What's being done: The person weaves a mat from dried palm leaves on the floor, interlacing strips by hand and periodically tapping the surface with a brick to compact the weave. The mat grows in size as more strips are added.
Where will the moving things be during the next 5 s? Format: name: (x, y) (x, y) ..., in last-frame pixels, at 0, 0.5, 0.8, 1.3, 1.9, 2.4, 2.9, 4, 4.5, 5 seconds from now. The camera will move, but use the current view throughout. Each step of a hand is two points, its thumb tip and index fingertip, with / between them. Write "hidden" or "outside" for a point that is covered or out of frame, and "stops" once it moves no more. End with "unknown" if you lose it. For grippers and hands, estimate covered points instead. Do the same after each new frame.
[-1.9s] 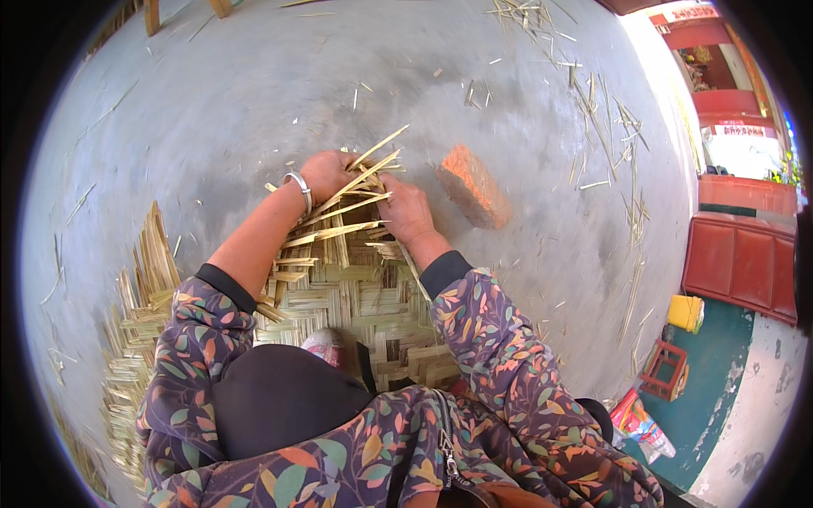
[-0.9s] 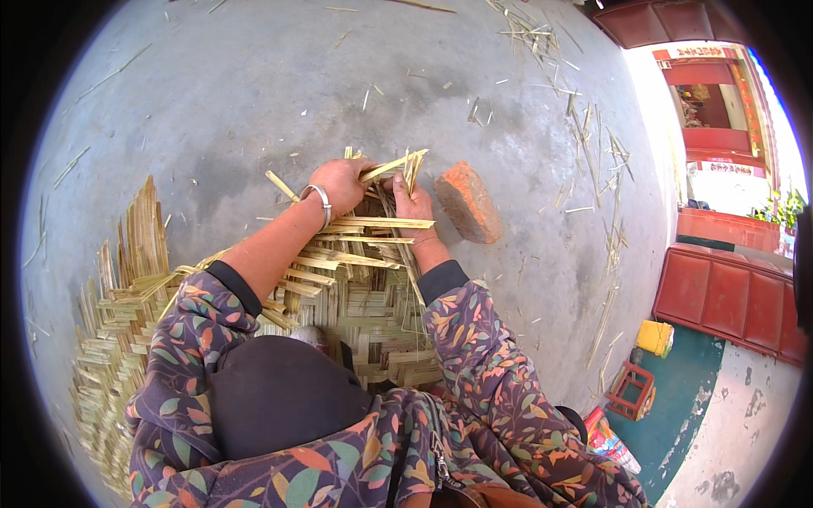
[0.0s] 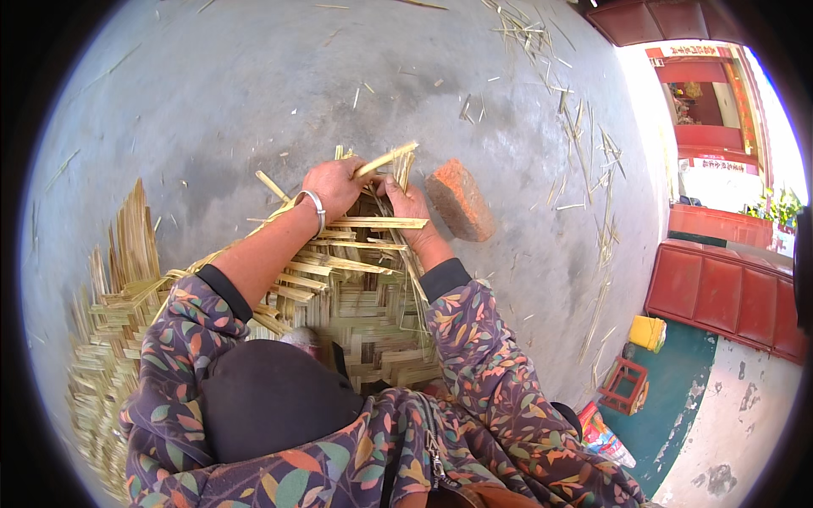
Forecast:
woven palm leaf mat: (346, 292) (340, 293) (340, 294) (350, 293) (364, 291) (368, 296) (375, 291) (386, 293) (399, 290) (391, 295)
left hand: (370, 172)/(363, 169) (355, 156)/(348, 158) (361, 167)/(354, 166) (369, 161)/(358, 164) (386, 181)/(378, 176) (382, 195)/(380, 189) (374, 195)/(382, 188) (374, 218)/(394, 209) (380, 210)/(402, 207) (372, 221)/(394, 215)
right hand: (387, 177)/(379, 195) (386, 177)/(369, 195) (388, 180)/(372, 191) (386, 184)/(377, 188) (404, 175)/(388, 178) (411, 177)/(396, 185) (416, 173)/(399, 183) (417, 178)/(400, 187) (427, 176)/(409, 186) (424, 179)/(404, 189)

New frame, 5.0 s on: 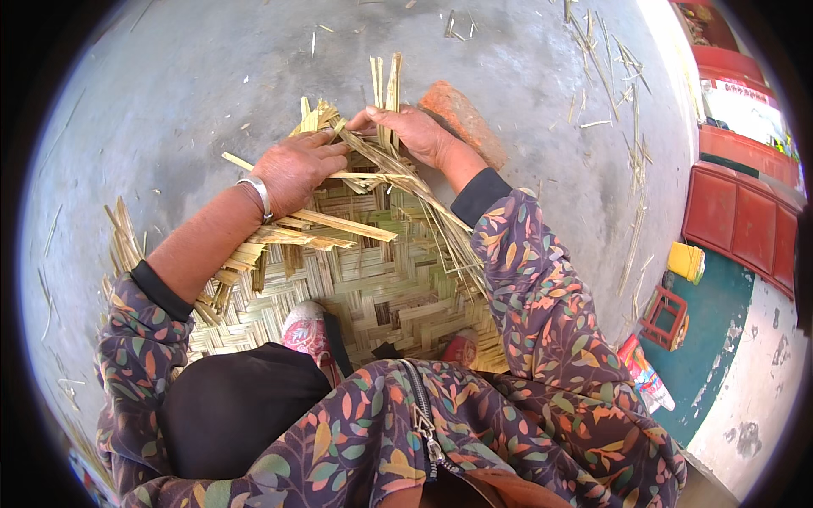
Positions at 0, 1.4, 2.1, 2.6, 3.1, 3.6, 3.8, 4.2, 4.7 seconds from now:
woven palm leaf mat: (356, 263) (372, 240) (371, 233) (373, 228) (387, 217) (380, 217) (380, 216) (369, 237) (340, 258)
left hand: (313, 176)/(340, 162) (340, 164)/(366, 139) (345, 156)/(371, 134) (347, 153)/(371, 131) (358, 146)/(383, 126) (352, 152)/(374, 122) (354, 152)/(372, 119) (347, 172)/(354, 149) (326, 181)/(345, 148)
right hand: (366, 107)/(349, 127) (370, 137)/(362, 121) (351, 121)/(354, 115) (354, 127)/(360, 121) (369, 118)/(375, 117) (367, 111)/(367, 107) (371, 112)/(369, 108) (365, 145)/(360, 119) (356, 145)/(339, 128)

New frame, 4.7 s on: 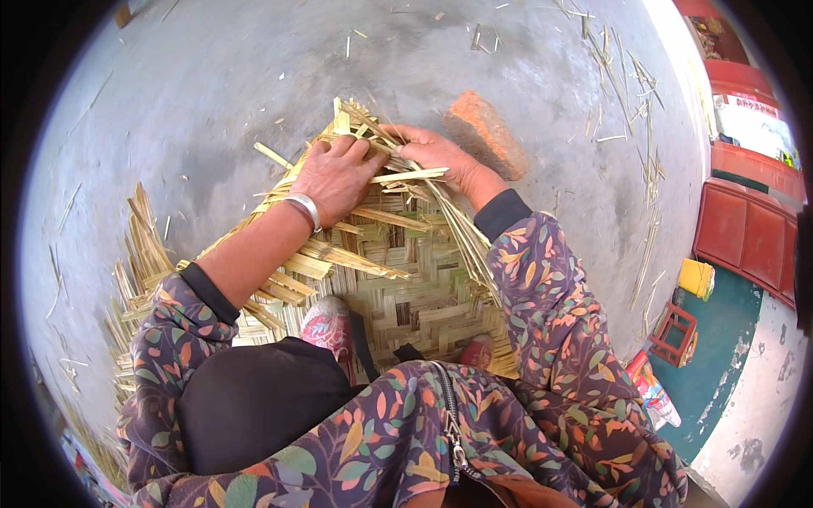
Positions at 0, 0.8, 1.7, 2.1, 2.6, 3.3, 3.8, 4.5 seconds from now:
woven palm leaf mat: (373, 262) (362, 267) (354, 272) (378, 269) (413, 265) (418, 281) (410, 285) (412, 285)
left hand: (363, 185)/(384, 155) (354, 186)/(368, 163) (348, 192)/(364, 166) (372, 205)/(379, 162) (395, 259)/(374, 168) (376, 249)/(396, 187) (367, 297)/(401, 218) (372, 254)/(382, 176)
right hand: (395, 152)/(377, 134) (390, 156)/(369, 140) (371, 169)/(361, 143) (382, 177)/(374, 138) (422, 172)/(404, 133) (424, 180)/(403, 143) stops

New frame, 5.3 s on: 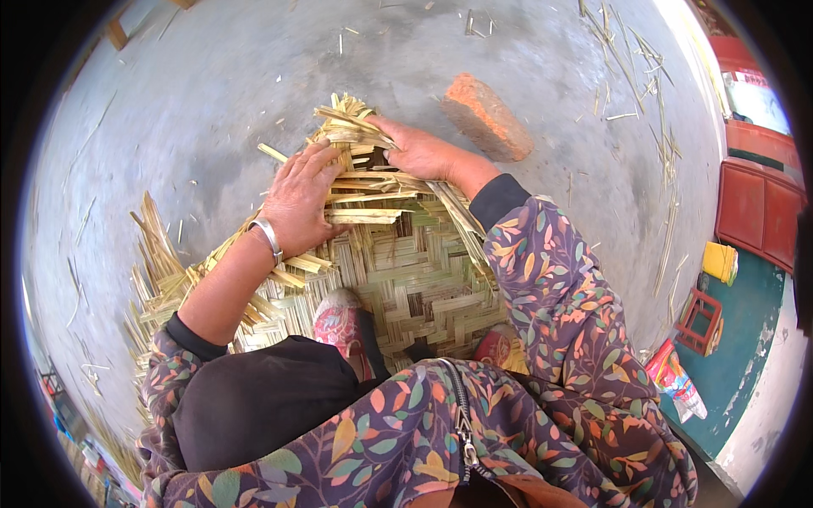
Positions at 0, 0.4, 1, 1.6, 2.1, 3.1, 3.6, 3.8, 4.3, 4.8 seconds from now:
woven palm leaf mat: (382, 254) (385, 257) (377, 252) (377, 256) (385, 255) (374, 256) (384, 251) (392, 245) (420, 241) (425, 237)
left hand: (341, 221)/(343, 161) (339, 218)/(363, 164) (336, 191)/(348, 168) (333, 160)/(329, 149) (317, 141)/(315, 137) (317, 140)/(318, 136) (333, 143)/(332, 133) (343, 137)/(342, 130) (381, 176)/(390, 149) (380, 175)/(397, 155)
right hand: (386, 156)/(364, 117) (389, 157)/(366, 123) (381, 151)/(365, 117) (369, 155)/(356, 117) (355, 127)/(359, 112) (355, 178)/(343, 151) (365, 192)/(351, 157) (363, 197)/(356, 159) (369, 203)/(370, 157) (378, 216)/(377, 173)

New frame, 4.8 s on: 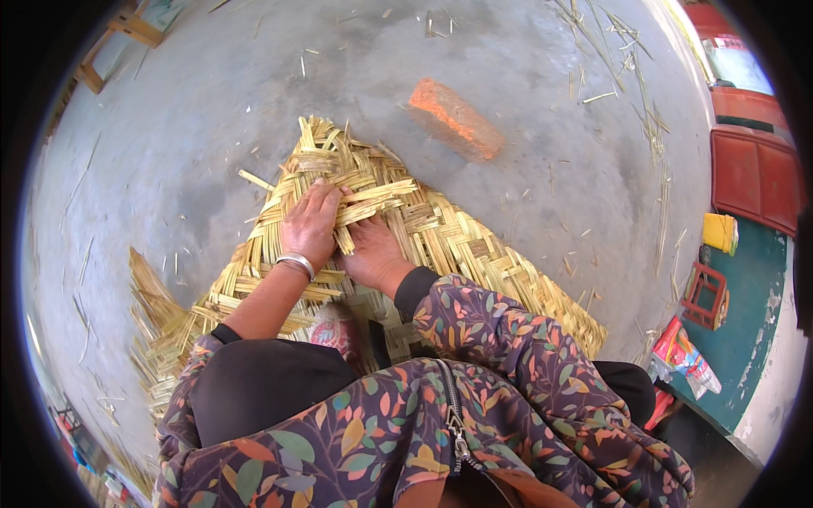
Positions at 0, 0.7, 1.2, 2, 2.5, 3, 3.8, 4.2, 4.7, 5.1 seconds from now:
woven palm leaf mat: (376, 263) (369, 318) (351, 321) (341, 316) (352, 300) (368, 287) (361, 290) (355, 295) (349, 293) (358, 283)
left hand: (327, 211)/(339, 190) (309, 264)/(335, 229) (301, 260)/(318, 225) (280, 244)/(297, 235) (297, 260)/(319, 250) (311, 262)/(338, 247) (319, 255)/(348, 232) (348, 293)/(345, 237) (301, 223)/(296, 190) (304, 201)/(302, 170)
right hand: (331, 248)/(325, 209) (362, 302)/(357, 256) (344, 273)/(341, 242) (338, 249)/(335, 244) (359, 228)/(355, 224) (369, 219)/(364, 215) (356, 216)/(356, 211) (351, 222)/(350, 216) (342, 222)/(343, 218) (342, 228)/(345, 221)

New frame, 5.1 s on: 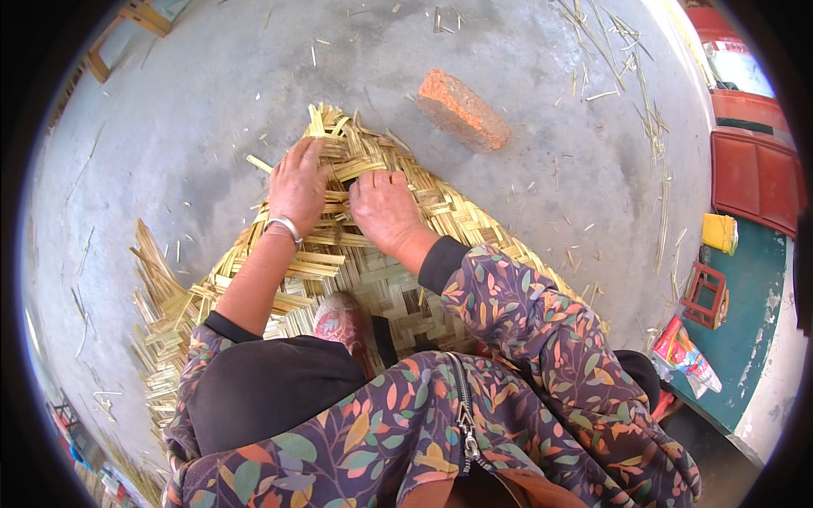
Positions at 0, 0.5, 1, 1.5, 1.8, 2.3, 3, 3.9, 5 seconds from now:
woven palm leaf mat: (377, 258) (398, 237) (397, 232) (384, 236) (370, 225) (369, 212) (389, 202) (387, 227) (399, 275)
left hand: (323, 173)/(322, 143) (360, 151)/(352, 127) (367, 120)/(340, 119) (346, 121)/(328, 118) (332, 113)/(321, 107) (321, 106)/(321, 100) (349, 103)/(346, 94) (348, 115)/(338, 102) (375, 224)/(352, 182)
right hand: (363, 201)/(366, 194) (380, 190)/(383, 179) (379, 188)/(381, 179) (362, 175)/(363, 143) (358, 117)/(350, 100) (354, 117)/(342, 100) (370, 113)/(360, 97) (383, 200)/(391, 160) (405, 241)/(391, 188)

